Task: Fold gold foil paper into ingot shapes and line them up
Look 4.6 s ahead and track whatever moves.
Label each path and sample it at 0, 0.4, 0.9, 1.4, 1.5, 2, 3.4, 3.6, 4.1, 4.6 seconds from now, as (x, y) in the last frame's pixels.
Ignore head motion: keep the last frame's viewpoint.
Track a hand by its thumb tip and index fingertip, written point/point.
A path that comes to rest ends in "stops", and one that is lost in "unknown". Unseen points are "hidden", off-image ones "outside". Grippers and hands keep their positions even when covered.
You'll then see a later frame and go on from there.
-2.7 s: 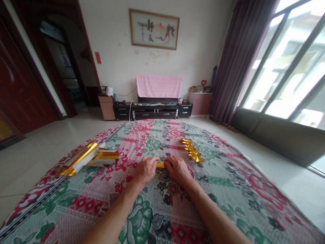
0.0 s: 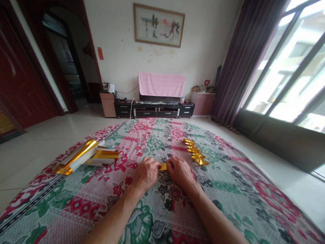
left hand: (157, 166)/(160, 168) (157, 166)/(160, 168) (158, 166)/(160, 167) (158, 166)/(160, 168) (158, 166)/(160, 167) (156, 166)/(160, 167) (161, 167)/(159, 167) (159, 167)/(160, 166) (153, 167)/(158, 163) (150, 165)/(156, 160)

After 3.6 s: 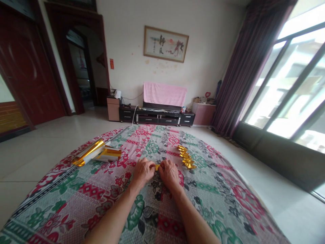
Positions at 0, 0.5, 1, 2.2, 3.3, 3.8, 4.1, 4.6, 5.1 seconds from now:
folded gold foil paper: (157, 167) (155, 167) (154, 167) (156, 159) (157, 167) stops
left hand: (154, 167)/(155, 167) (149, 167)/(153, 163) (146, 165)/(152, 161) (155, 158)/(152, 151) (155, 159)/(154, 159) stops
right hand: (162, 166)/(162, 166) (162, 166)/(161, 166) (161, 166)/(161, 166) (160, 161)/(159, 162) (159, 161)/(157, 166) (158, 163)/(155, 168) (159, 163)/(155, 166) stops

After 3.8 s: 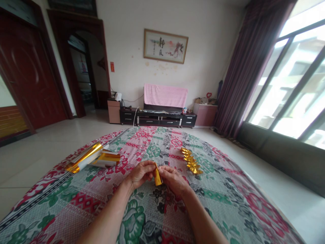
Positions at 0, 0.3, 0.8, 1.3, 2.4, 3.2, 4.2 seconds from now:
right hand: (161, 169)/(157, 174) (161, 168)/(157, 172) (160, 169)/(158, 171) (159, 170)/(159, 172) (160, 168)/(157, 172) (161, 170)/(160, 166) (162, 171)/(160, 175)

